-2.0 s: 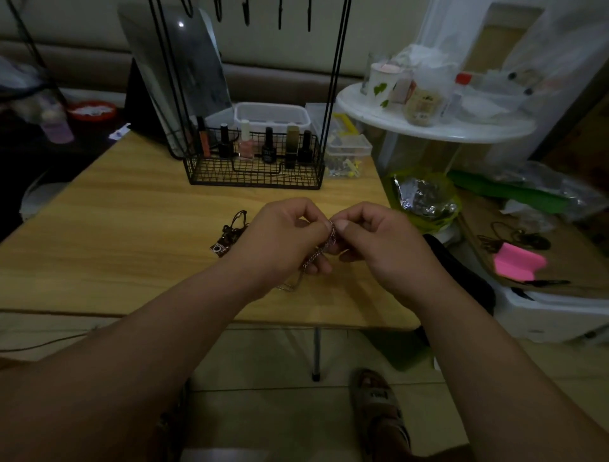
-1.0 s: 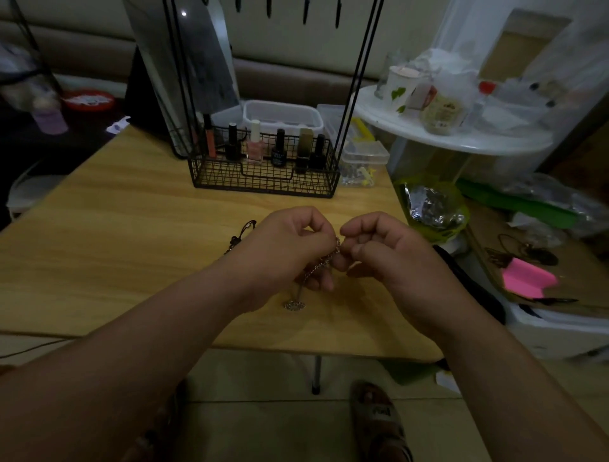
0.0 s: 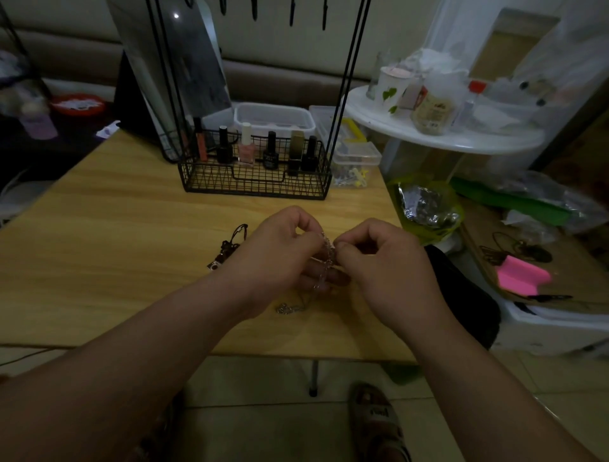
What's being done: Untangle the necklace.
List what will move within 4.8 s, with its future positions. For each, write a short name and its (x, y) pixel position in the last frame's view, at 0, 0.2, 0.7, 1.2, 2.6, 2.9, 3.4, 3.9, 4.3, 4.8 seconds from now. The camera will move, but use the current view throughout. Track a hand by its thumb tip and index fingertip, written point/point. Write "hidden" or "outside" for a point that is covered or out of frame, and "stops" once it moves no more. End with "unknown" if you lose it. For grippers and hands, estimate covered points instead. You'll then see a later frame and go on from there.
metal chain necklace with oval pendant: (325, 267) (323, 271) (326, 269) (335, 260) (323, 259) (323, 262) (329, 259) (323, 262) (318, 270) (317, 256)
left hand: (323, 238)/(324, 239) (323, 237)/(325, 239) (315, 236)/(319, 238) (313, 230)/(318, 237) (319, 240)/(321, 247) (325, 245)/(322, 253) (322, 253)/(314, 256) (317, 250)/(322, 237) (312, 255)/(326, 231) (315, 253)/(321, 250)
right hand: (340, 244)/(338, 247) (333, 246)/(334, 250) (335, 244)/(333, 250) (348, 237)/(359, 248) (331, 235)/(326, 243) (334, 237)/(326, 245) (334, 244)/(328, 252) (335, 253)/(328, 246) (325, 265)/(317, 260) (329, 253)/(331, 251)

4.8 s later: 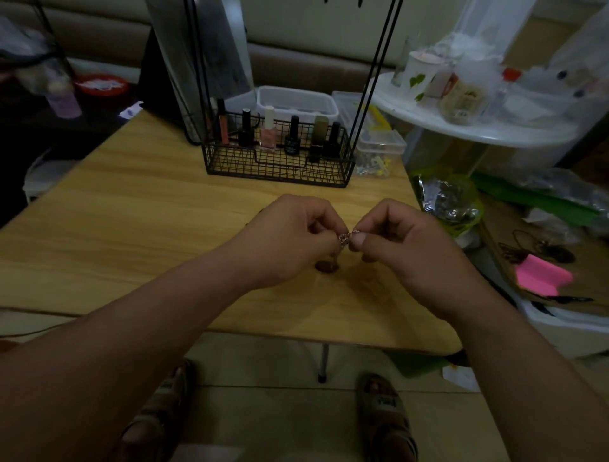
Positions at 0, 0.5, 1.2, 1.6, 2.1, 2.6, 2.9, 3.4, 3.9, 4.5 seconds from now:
metal chain necklace with oval pendant: (342, 242) (350, 247) (336, 239) (341, 247) (350, 234) (356, 232) (344, 242) (337, 250) stops
left hand: (339, 239)/(346, 236) (344, 244)/(343, 244) (334, 224)/(338, 231) (339, 228)/(341, 238) (332, 227)/(340, 220) (355, 229)/(351, 238) (342, 229)/(334, 239) (337, 237)/(329, 240) (335, 234)/(335, 239) (336, 239)/(337, 247)
right hand: (354, 240)/(356, 237) (357, 238)/(361, 234) (353, 231)/(346, 240) (351, 233)/(345, 232) (360, 223)/(357, 232) (362, 220)/(358, 229) (353, 228)/(348, 237) (349, 225)/(346, 229) (351, 234)/(343, 227) (344, 246)/(345, 247)

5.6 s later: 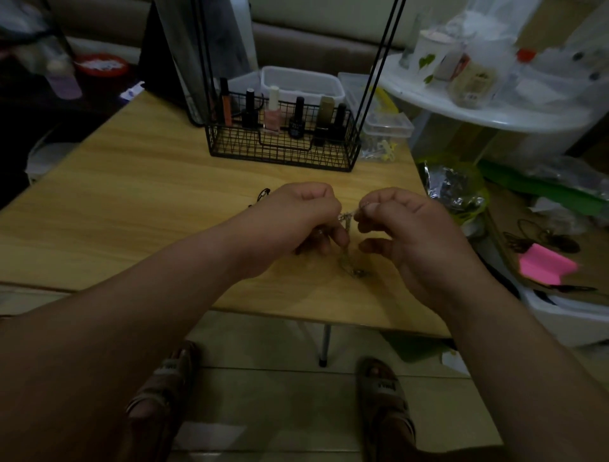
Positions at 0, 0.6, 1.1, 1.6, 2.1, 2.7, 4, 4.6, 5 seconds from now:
metal chain necklace with oval pendant: (345, 226) (350, 218) (380, 220) (366, 246) (355, 213) (321, 231) (299, 221) (305, 224) (302, 233)
left hand: (334, 218)/(336, 224) (337, 220)/(336, 229) (331, 211)/(333, 217) (364, 236)/(354, 247) (325, 221)/(321, 241) (338, 199)/(346, 222) (290, 226)/(302, 236) (308, 223)/(298, 237) (301, 229)/(291, 240)
right hand: (365, 209)/(355, 212) (363, 199)/(358, 228) (411, 175)/(375, 203) (403, 175)/(391, 181) (410, 187)/(408, 189) (325, 251)/(318, 214) (314, 204)/(306, 228) (311, 230)/(305, 231) (308, 234)/(302, 234)

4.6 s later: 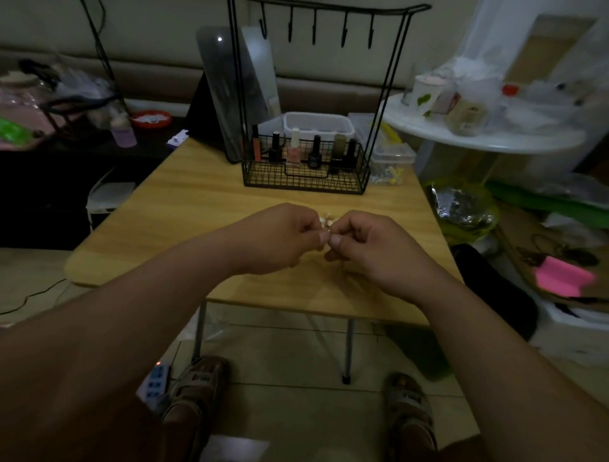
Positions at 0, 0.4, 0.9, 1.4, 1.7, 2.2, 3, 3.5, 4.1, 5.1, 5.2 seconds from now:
metal chain necklace with oval pendant: (327, 234) (325, 241) (323, 239) (322, 227) (314, 241) (316, 238) (322, 239) (322, 233) (328, 223) (332, 215) (340, 215)
left hand: (330, 233)/(321, 245) (324, 238)/(316, 247) (310, 238)/(309, 231) (299, 231)/(313, 235) (297, 235)/(307, 229) (309, 236)/(308, 242) (319, 241)/(316, 241) (314, 229)/(315, 241) (318, 231)/(320, 227) (299, 215)/(317, 225) (302, 221)/(323, 224)
right hand: (332, 239)/(327, 240) (330, 242)/(325, 242) (328, 240)/(328, 242) (345, 222)/(339, 228) (337, 228)/(334, 235) (323, 242)/(318, 239) (323, 244)/(321, 244) (324, 238)/(322, 233) (333, 224)/(330, 232) (352, 210)/(346, 218) (359, 209)/(352, 216)

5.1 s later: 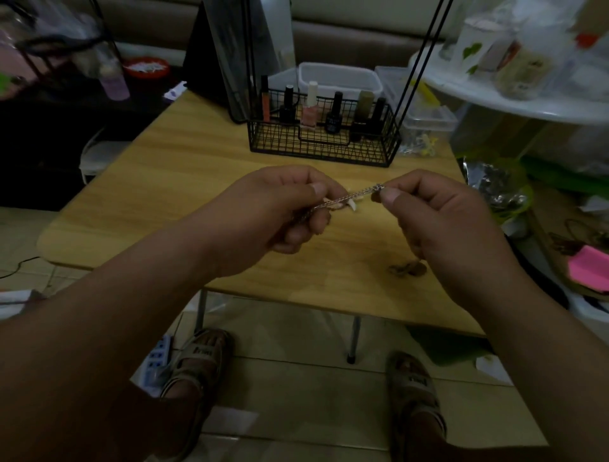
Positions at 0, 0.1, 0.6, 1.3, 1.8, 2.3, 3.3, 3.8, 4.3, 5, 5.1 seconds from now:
metal chain necklace with oval pendant: (360, 193) (369, 195) (367, 202) (357, 215) (355, 214) (363, 203) (351, 225) (348, 234) (341, 233) (376, 195) (376, 199)
left hand: (318, 192)/(339, 205) (322, 200)/(347, 205) (344, 220)/(353, 220) (353, 217)/(350, 220) (355, 218)/(348, 219) (358, 211)/(350, 214) (362, 209)/(361, 219) (360, 204)/(363, 221) (360, 206)/(361, 229) (368, 200)/(361, 201) (366, 202)/(360, 204)
right hand: (386, 189)/(377, 199) (395, 188)/(384, 197) (375, 200)/(368, 207) (367, 216)/(358, 230) (362, 216)/(358, 215) (372, 205)/(362, 206) (377, 204)/(375, 208) (371, 219)/(367, 198) (369, 223)/(370, 209) (384, 199)/(379, 202) (382, 204)/(378, 202)

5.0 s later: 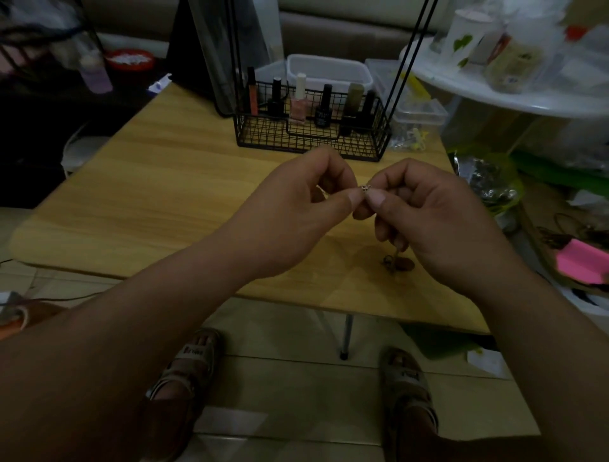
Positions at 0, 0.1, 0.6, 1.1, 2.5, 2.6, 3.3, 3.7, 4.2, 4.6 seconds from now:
metal chain necklace with oval pendant: (364, 190) (364, 194) (359, 206) (362, 204) (359, 215) (360, 206) (356, 228) (359, 238) (368, 229) (362, 233)
left hand: (356, 195)/(349, 196) (354, 197)/(348, 200) (356, 210)/(352, 209) (355, 210)/(352, 210) (359, 213)/(353, 199) (358, 213)/(348, 206) (356, 225)/(348, 232) (361, 236)/(349, 236) (359, 230)/(355, 222) (355, 229)/(352, 225)
right hand: (372, 194)/(368, 197) (370, 199)/(366, 197) (363, 211)/(370, 215) (366, 208)/(362, 214) (359, 216)/(363, 214) (362, 211)/(367, 210) (362, 227)/(360, 220) (358, 237)/(361, 230) (375, 222)/(378, 221) (368, 225)/(370, 219)

